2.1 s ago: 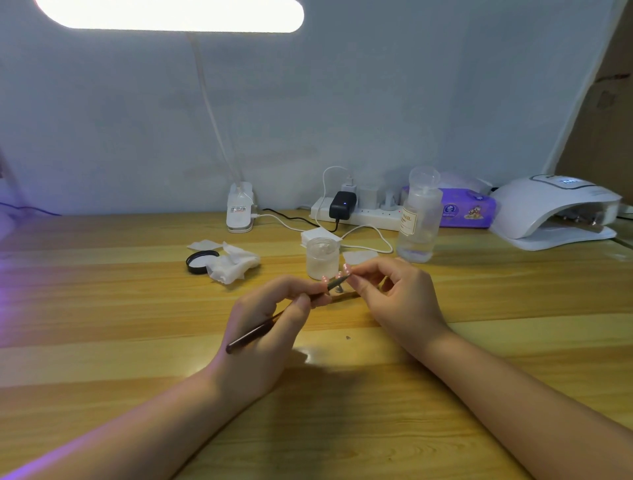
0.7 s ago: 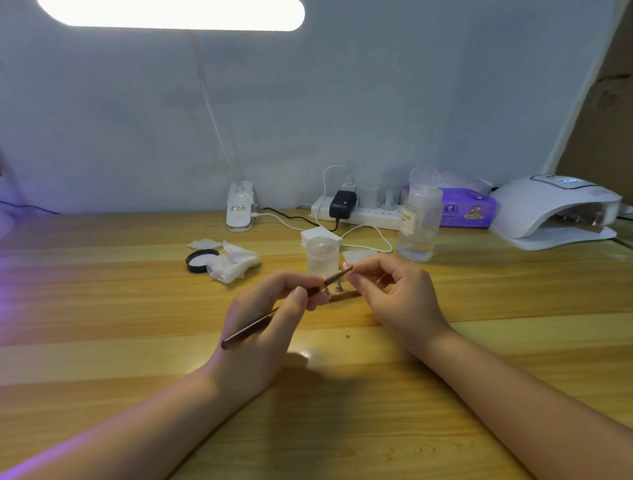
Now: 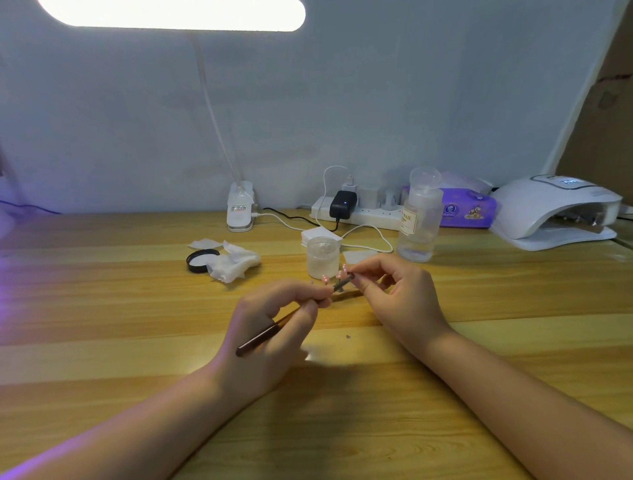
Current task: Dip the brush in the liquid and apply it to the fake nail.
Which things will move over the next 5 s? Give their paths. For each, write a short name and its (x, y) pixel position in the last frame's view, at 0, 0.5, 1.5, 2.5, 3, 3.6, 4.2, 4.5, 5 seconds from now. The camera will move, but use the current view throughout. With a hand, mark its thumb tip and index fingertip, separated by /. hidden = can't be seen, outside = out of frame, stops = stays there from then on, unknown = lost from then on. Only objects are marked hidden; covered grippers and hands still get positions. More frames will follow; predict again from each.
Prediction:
dark-handled nail brush: (295, 315) (293, 320) (280, 297) (283, 301) (294, 302) (295, 309) (298, 316) (285, 302) (286, 306)
pink fake nail on metal peg: (346, 270) (351, 267) (353, 283) stops
pink fake nail on metal peg: hidden hidden (368, 272) (369, 264) (348, 266) (347, 269) (346, 274) (349, 266) (351, 263)
left hand: (315, 300)/(335, 288) (312, 301)/(333, 296) (293, 283)/(309, 271) (301, 287)/(316, 274) (311, 292)/(324, 273) (315, 297)/(328, 284) (317, 299)/(332, 291) (302, 285)/(319, 275) (304, 288)/(323, 283)
right hand: (351, 276)/(347, 270) (355, 272)/(351, 268) (371, 274)/(378, 280) (365, 265)/(363, 270) (352, 273)/(347, 264) (353, 273)/(349, 266) (356, 274)/(353, 270) (353, 273)/(349, 267) (354, 273)/(348, 263)

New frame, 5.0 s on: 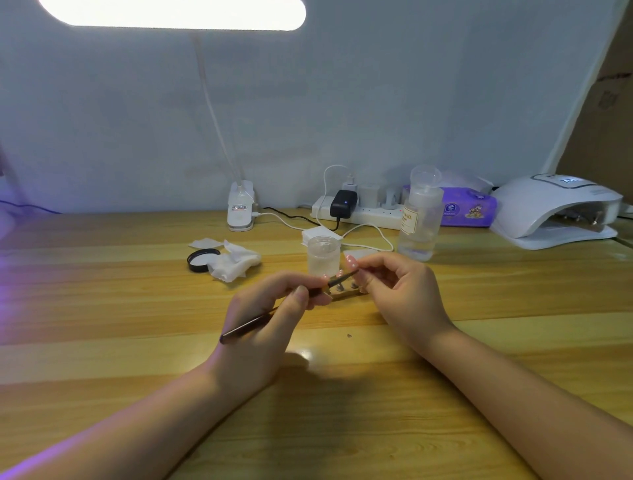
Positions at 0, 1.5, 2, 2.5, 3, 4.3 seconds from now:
pink fake nail on metal peg: (352, 262) (350, 264) (351, 264) (352, 263) (361, 256) (367, 258)
right hand: (355, 272)/(349, 262) (348, 274)/(347, 265) (349, 271)/(349, 264) (354, 271)/(353, 261) (362, 262)/(360, 255) (366, 261)/(364, 259)

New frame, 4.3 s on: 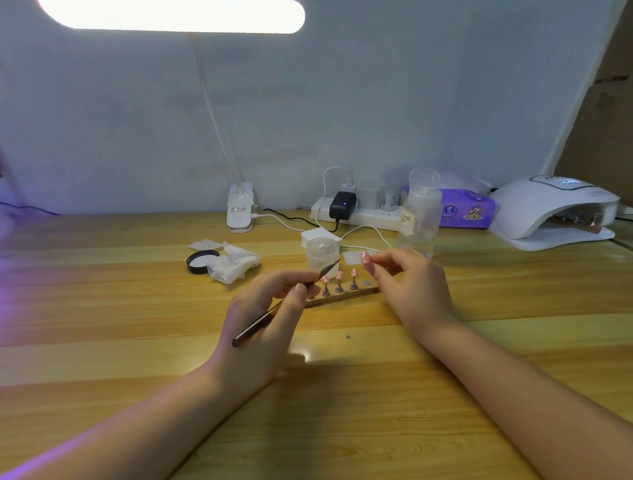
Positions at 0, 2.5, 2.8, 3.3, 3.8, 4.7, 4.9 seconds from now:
pink fake nail on metal peg: (366, 259) (351, 263) (350, 264) (351, 263) (349, 263) (359, 258) (379, 250)
right hand: (365, 263)/(363, 261) (352, 274)/(347, 265) (347, 273)/(345, 270) (352, 273)/(347, 266) (352, 273)/(348, 266) (354, 268)/(355, 262) (374, 256)/(377, 254)

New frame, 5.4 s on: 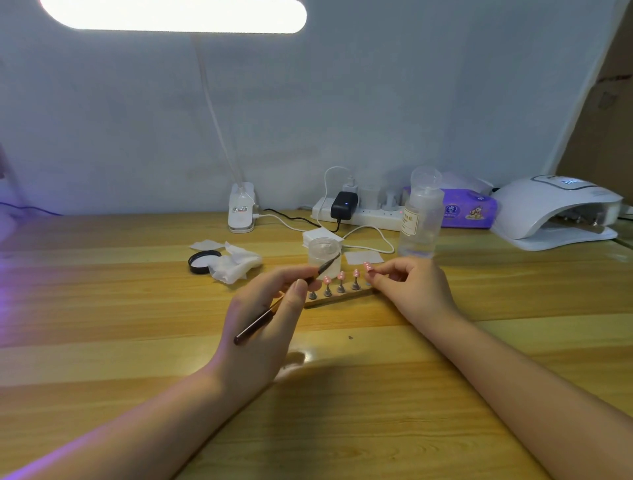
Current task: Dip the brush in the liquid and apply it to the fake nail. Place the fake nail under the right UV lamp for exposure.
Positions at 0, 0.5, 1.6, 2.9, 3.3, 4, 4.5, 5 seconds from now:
dark-handled nail brush: (286, 299) (289, 301) (294, 311) (302, 265) (462, 265) (469, 274) (473, 279) (473, 274)
wooden nail holder strip with fake nails: (342, 296) (342, 296) (342, 296) (406, 263) (613, 248) (586, 225) (572, 213) (572, 213)
pink fake nail on metal peg: (356, 279) (356, 279) (356, 279) (427, 254) hidden hidden hidden hidden
pink fake nail on metal peg: (369, 270) (367, 259) (374, 256) (442, 261) hidden hidden hidden hidden
left hand: (305, 281)/(322, 270) (312, 284)/(324, 270) (313, 295)/(329, 290) (320, 246)/(337, 238) (478, 253)/(485, 250) unknown
right hand: (363, 271)/(368, 273) (372, 264)/(367, 260) (372, 257)/(373, 258) (428, 283)/(444, 280) (618, 280)/outside unknown

